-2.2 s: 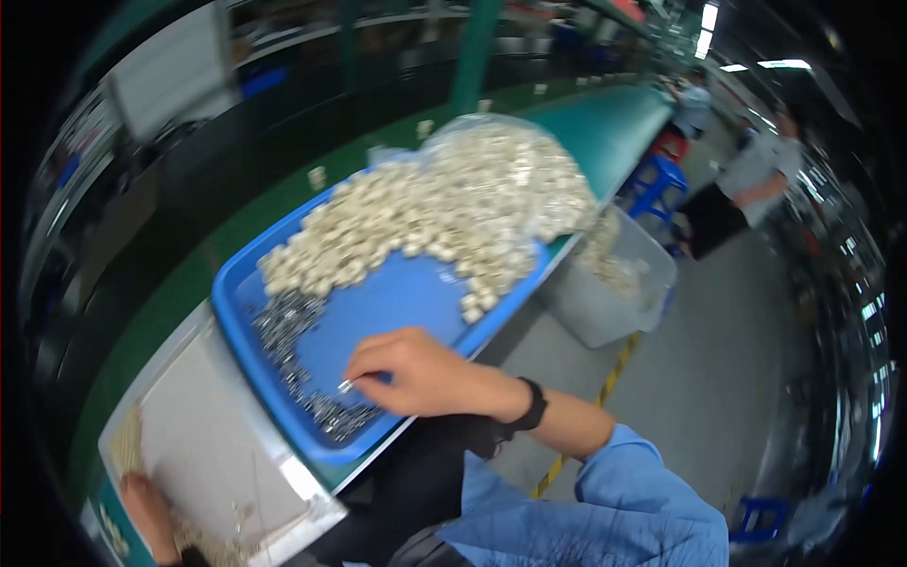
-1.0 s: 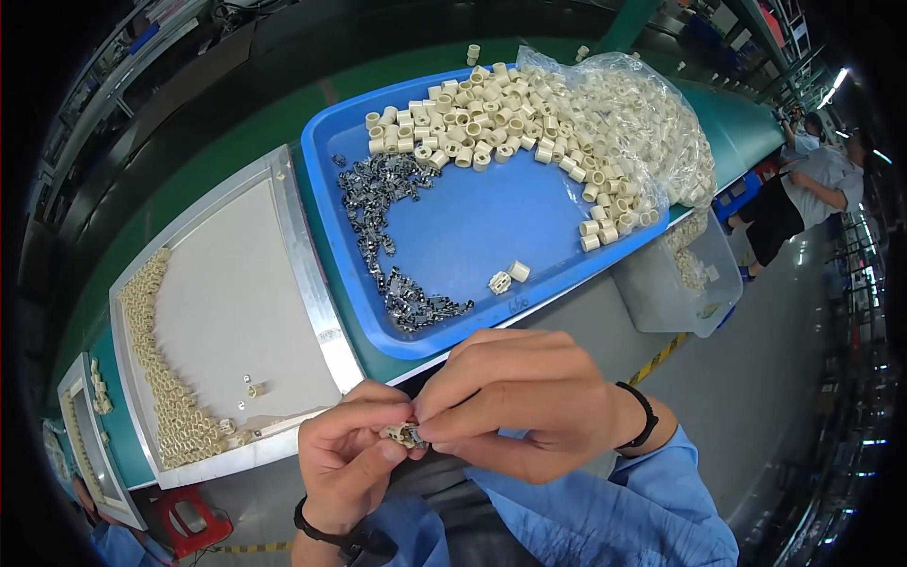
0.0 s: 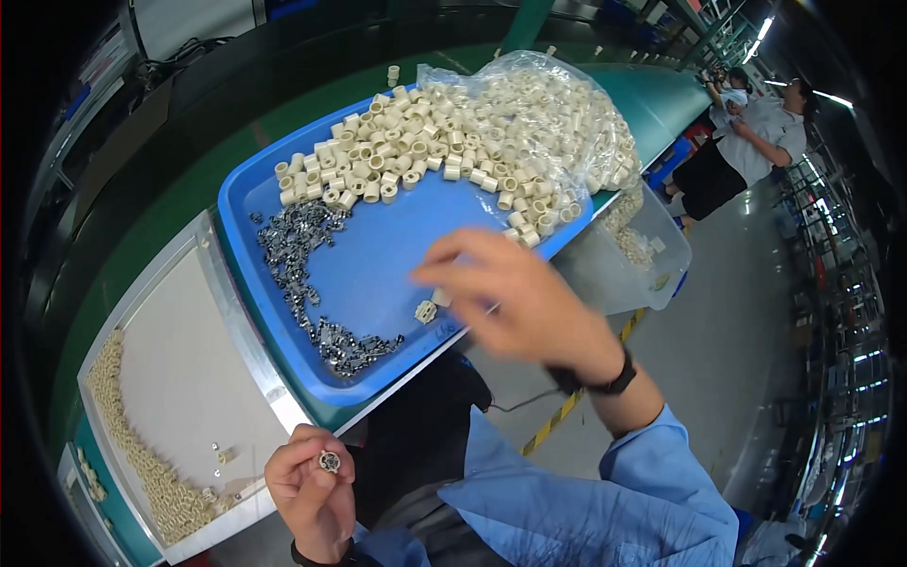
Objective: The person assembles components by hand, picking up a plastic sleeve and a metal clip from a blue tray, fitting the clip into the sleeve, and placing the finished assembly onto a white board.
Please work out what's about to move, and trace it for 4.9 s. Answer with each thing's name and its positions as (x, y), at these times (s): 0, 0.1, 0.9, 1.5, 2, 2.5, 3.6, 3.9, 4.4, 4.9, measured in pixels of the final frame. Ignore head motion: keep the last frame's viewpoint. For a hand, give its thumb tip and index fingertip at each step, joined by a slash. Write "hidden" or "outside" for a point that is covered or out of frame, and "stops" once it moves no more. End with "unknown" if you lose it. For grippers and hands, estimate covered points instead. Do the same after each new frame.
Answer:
small cream plastic core: (329, 462) (338, 456) (365, 446) (382, 424) (409, 444) (394, 438) (322, 61) (327, 87) (343, 90) (343, 90)
small metal clip: (330, 461) (340, 456) (373, 446) (383, 422) (406, 447) hidden hidden hidden hidden hidden
cream plastic sleeve: hidden hidden (473, 258) (410, 401) (425, 438) (400, 431) (328, 51) (332, 80) (342, 81) (342, 81)
left hand: (324, 476)/(316, 439) (332, 468)/(324, 432) (368, 455)/(363, 424) (379, 441)/(367, 414) (390, 461)/(388, 431) (403, 445)/(398, 403) (304, 110)/(302, 106) (308, 119)/(309, 114) (293, 101)/(291, 86) (124, 403)/(124, 386)
right hand: (460, 305)/(426, 286) (511, 246)/(487, 236) (484, 265)/(485, 261) (414, 421)/(388, 396) (446, 450)/(424, 456) (429, 441)/(405, 436) (445, 281)/(427, 239) (441, 304)/(435, 280) (407, 320)/(408, 300) (389, 346)/(381, 337)

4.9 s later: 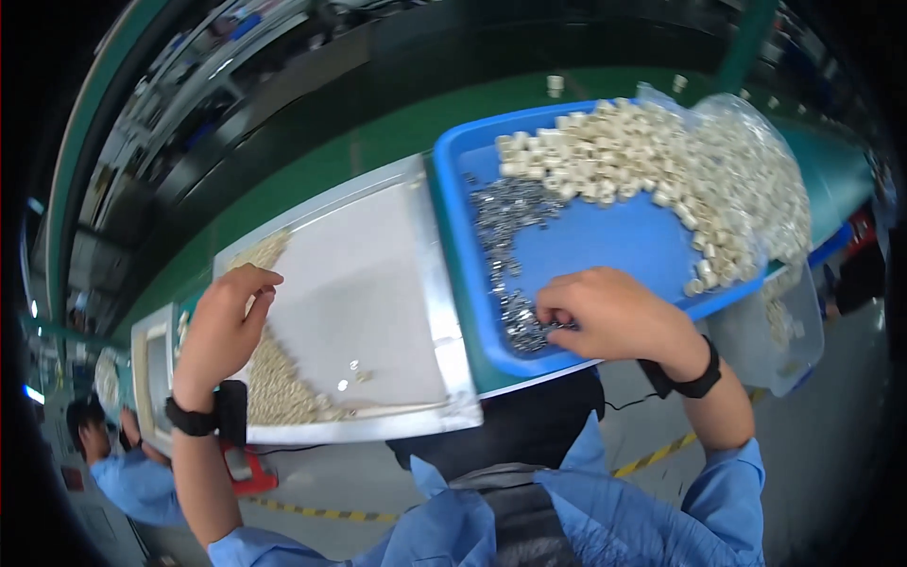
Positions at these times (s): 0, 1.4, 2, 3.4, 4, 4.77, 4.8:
small cream plastic core: hidden (278, 307) (488, 444) (502, 420) (558, 408) (560, 427) (558, 425)
small metal clip: hidden (549, 335) (523, 448) (499, 421) (568, 410) hidden hidden
cream plastic sleeve: (639, 304) (639, 304) (639, 304) (639, 304) (632, 348) (569, 433) (566, 431)
left hand: (269, 298)/(276, 284) (272, 316)/(265, 318) (479, 449)/(487, 421) (486, 422)/(495, 401) (545, 421)/(555, 389) (547, 438)/(565, 403) (548, 437)/(566, 400)
right hand: (558, 336)/(554, 325) (557, 342)/(543, 324) (532, 455)/(531, 439) (655, 301)/(653, 284) (637, 348)/(625, 342) (578, 448)/(571, 421) (575, 446)/(569, 418)

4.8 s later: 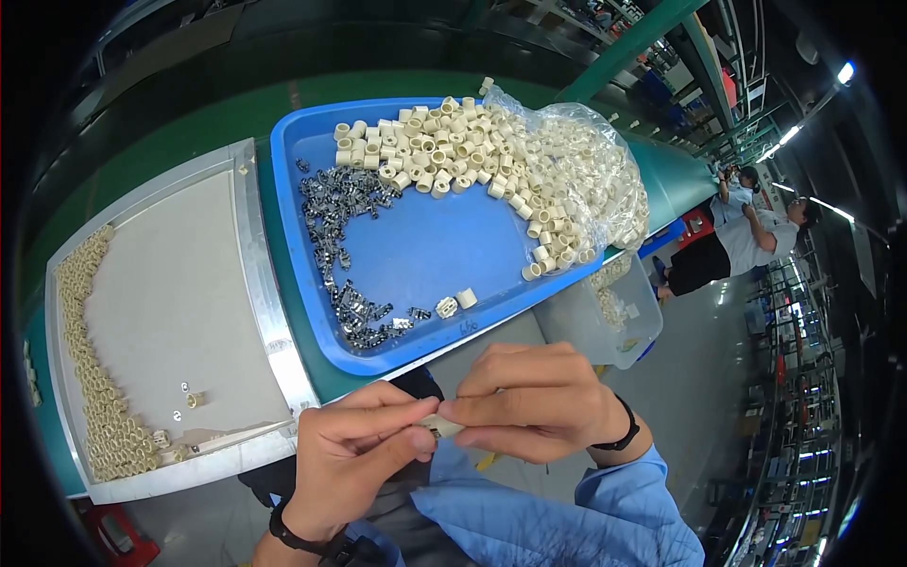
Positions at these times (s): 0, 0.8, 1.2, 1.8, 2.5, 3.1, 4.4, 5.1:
small cream plastic core: (428, 424) (421, 212) (435, 40) (445, 85) stops
cream plastic sleeve: (446, 425) (432, 207) (409, 40) (447, 76) stops
small metal clip: hidden hidden hidden (412, 311) (426, 294) (429, 296) (416, 458) (419, 454)
left hand: (422, 438)/(432, 395) (366, 256)/(363, 226) (350, 81)/(350, 74) (353, 94)/(353, 76) (86, 304)/(77, 302) (81, 294)/(77, 293) (397, 455)/(386, 446) (401, 456)/(394, 445)
right hand: (458, 441)/(445, 411) (466, 283)/(455, 246) (439, 298)/(435, 280) (425, 316)/(426, 308) (436, 300)/(434, 292) (442, 304)/(434, 292) (439, 470)/(435, 463) (438, 466)/(438, 459)

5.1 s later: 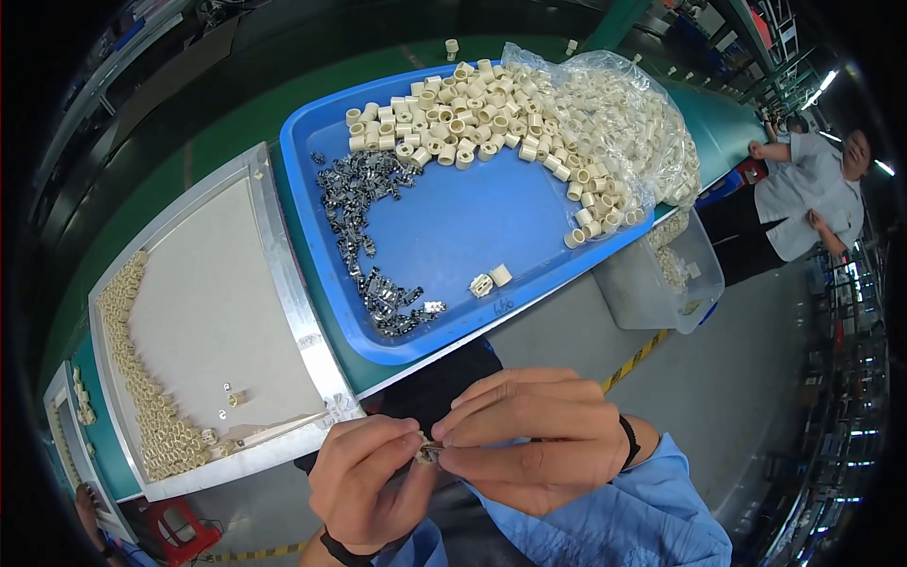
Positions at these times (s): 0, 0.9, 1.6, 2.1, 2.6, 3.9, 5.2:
small cream plastic core: (427, 454) (432, 446) (429, 447) (405, 417) (414, 411) (435, 437) (406, 304)
small metal clip: (434, 448) (440, 443) (437, 446) (407, 417) (418, 410) (441, 434) hidden
cream plastic sleeve: (500, 275) (500, 275) (500, 275) (500, 275) (501, 279) (450, 439) (424, 301)
left hand: (428, 444)/(413, 437) (431, 443)/(419, 435) (429, 441)/(416, 433) (420, 421)/(399, 407) (423, 414)/(410, 398) (432, 436)/(427, 423) (418, 319)/(418, 285)
right hand: (456, 459)/(450, 456) (463, 454)/(453, 445) (463, 452)/(458, 447) (474, 382)/(451, 353) (509, 280)/(500, 273) (465, 450)/(461, 431) (435, 299)/(427, 285)

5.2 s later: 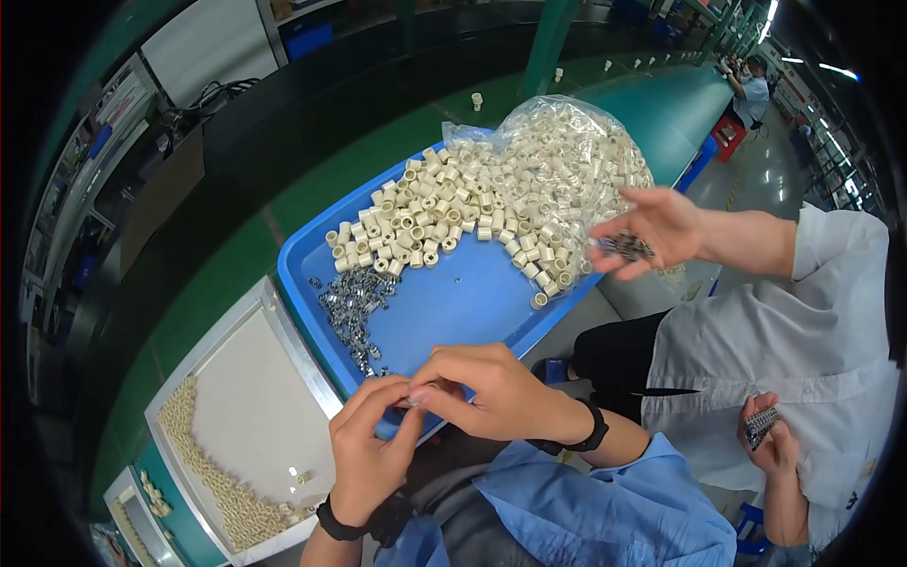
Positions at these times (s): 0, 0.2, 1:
small cream plastic core: (407, 401) (406, 354) (384, 153)
cream plastic sleeve: (418, 398) (414, 346) (383, 144)
left hand: (419, 406)/(413, 385) (404, 355)/(396, 337) (387, 160)/(381, 155)
right hand: (423, 398)/(417, 388) (438, 365)/(430, 343) (482, 340)/(483, 330)

